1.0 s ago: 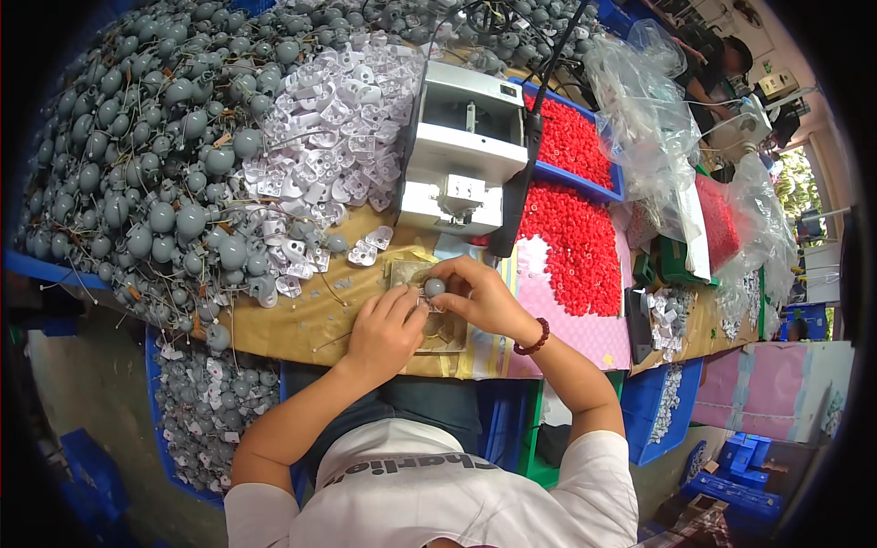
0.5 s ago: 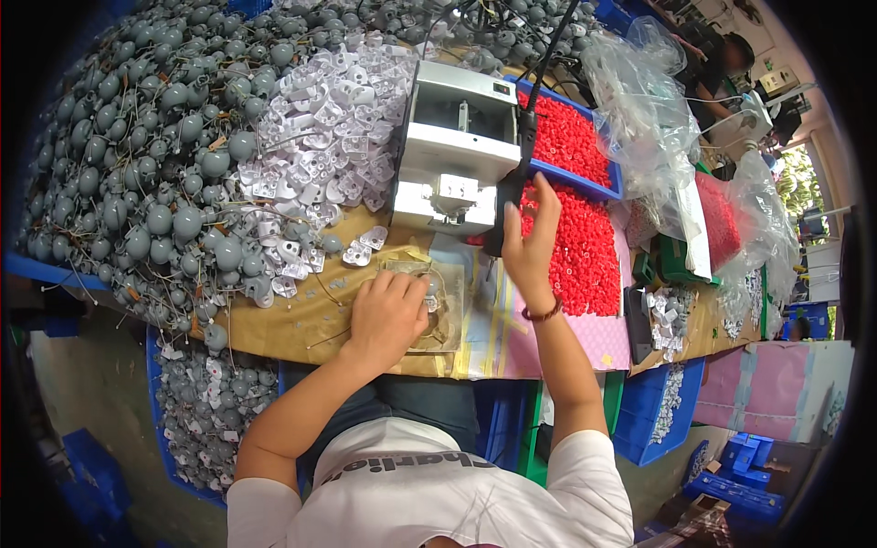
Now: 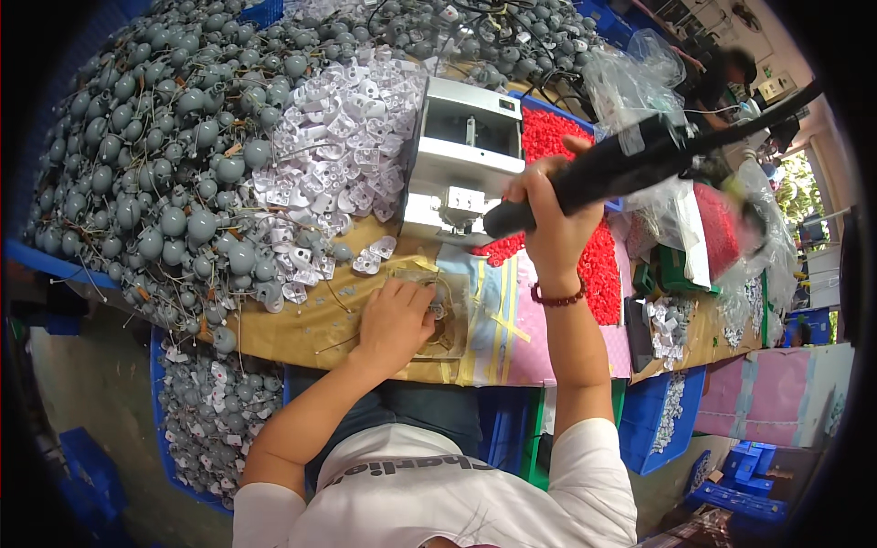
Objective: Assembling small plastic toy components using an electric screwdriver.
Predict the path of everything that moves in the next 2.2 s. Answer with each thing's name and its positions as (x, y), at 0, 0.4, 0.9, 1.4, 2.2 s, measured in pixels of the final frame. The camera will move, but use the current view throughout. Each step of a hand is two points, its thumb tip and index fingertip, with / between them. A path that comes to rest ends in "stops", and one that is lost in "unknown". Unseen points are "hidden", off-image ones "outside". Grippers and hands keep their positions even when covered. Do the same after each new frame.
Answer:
black electric screwdriver: (596, 174) (500, 144) (520, 234) (525, 295) (518, 198)
right hand: (525, 173)/(563, 135) (459, 162)/(478, 124) (444, 271)/(470, 207) (444, 304)/(463, 258) (457, 280)/(459, 263)

